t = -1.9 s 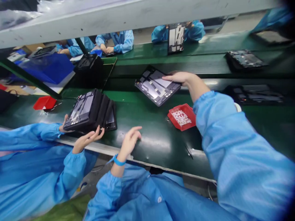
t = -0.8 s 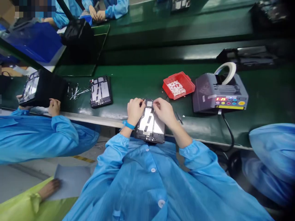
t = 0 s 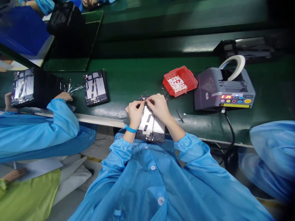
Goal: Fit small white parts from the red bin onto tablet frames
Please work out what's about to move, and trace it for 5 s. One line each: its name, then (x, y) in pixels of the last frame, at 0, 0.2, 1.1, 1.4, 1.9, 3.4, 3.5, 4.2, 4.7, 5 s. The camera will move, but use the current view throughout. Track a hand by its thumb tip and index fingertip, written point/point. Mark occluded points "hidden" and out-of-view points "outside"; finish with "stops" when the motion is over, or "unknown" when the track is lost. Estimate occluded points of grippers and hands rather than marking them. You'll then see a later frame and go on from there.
right hand: (147, 100)/(146, 104) (147, 102)/(147, 104) (175, 80)/(175, 79) (154, 93)/(150, 93) (145, 98)/(143, 101) (145, 102)/(145, 103) (144, 101)/(145, 103) (146, 100)/(147, 103) (148, 98)/(149, 103) (148, 98)/(150, 102)

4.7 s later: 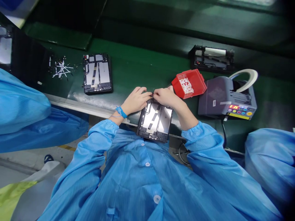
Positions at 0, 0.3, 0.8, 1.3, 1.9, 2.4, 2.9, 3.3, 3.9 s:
small piece of white tape: hidden hidden hidden (224, 114) (224, 114) (231, 118) (156, 94) (154, 96) (154, 97)
left hand: (146, 101)/(153, 101) (145, 102)/(151, 102) (149, 101)/(149, 100) (145, 100)/(151, 96) (147, 94)/(153, 91) (143, 102)/(151, 97) (145, 105)/(154, 99) stops
right hand: (155, 94)/(155, 100) (155, 94)/(156, 99) (155, 91)/(154, 93) (153, 92)/(152, 93) (215, 109)/(204, 113) (229, 119)/(226, 125) (158, 92)/(162, 95) (154, 95)/(158, 98) (154, 95)/(158, 98)

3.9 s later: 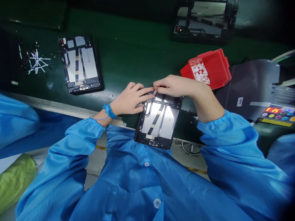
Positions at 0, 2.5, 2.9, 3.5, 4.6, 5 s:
black tablet frame with silver panel: (158, 119) (68, 67) (71, 64) stops
black tablet frame with silver panel: (204, 20) (204, 20) (165, 7) (158, 13) (150, 120) (153, 124)
left hand: (145, 105)/(154, 98) (55, 87)/(55, 82) unknown
right hand: (155, 91)/(159, 95) (73, 82)/(84, 74) outside outside/(162, 4) (169, 106)/(172, 114) (149, 91)/(144, 91)

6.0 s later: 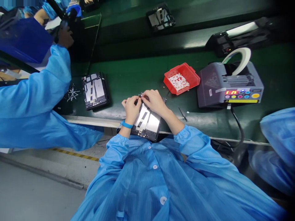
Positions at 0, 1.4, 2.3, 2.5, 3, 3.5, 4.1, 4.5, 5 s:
left hand: (139, 99)/(141, 101) (141, 98)/(142, 100) (138, 97)/(141, 99) (138, 97)/(141, 98) (138, 97)/(141, 99) (139, 97)/(140, 100) (134, 102)/(139, 100) (136, 103)/(142, 99) (137, 103)/(144, 99)
right hand: (142, 98)/(142, 100) (142, 93)/(141, 97) (142, 94)/(142, 97) (143, 93)/(142, 96) (143, 93)/(143, 96) (166, 84)/(161, 82) (144, 96)/(146, 99) stops

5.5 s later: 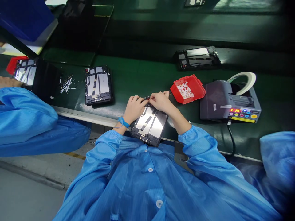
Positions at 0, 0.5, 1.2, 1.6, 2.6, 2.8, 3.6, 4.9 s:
small piece of white tape: (229, 123) (229, 123) (229, 123) (229, 123) (153, 98) (151, 99) (152, 99) hidden
right hand: (150, 99)/(151, 103) (152, 98)/(151, 103) (152, 97)/(153, 102) (214, 119)/(204, 123) (154, 97)/(157, 100) (152, 99)/(155, 101) (153, 99)/(156, 101) (165, 101)/(167, 105)

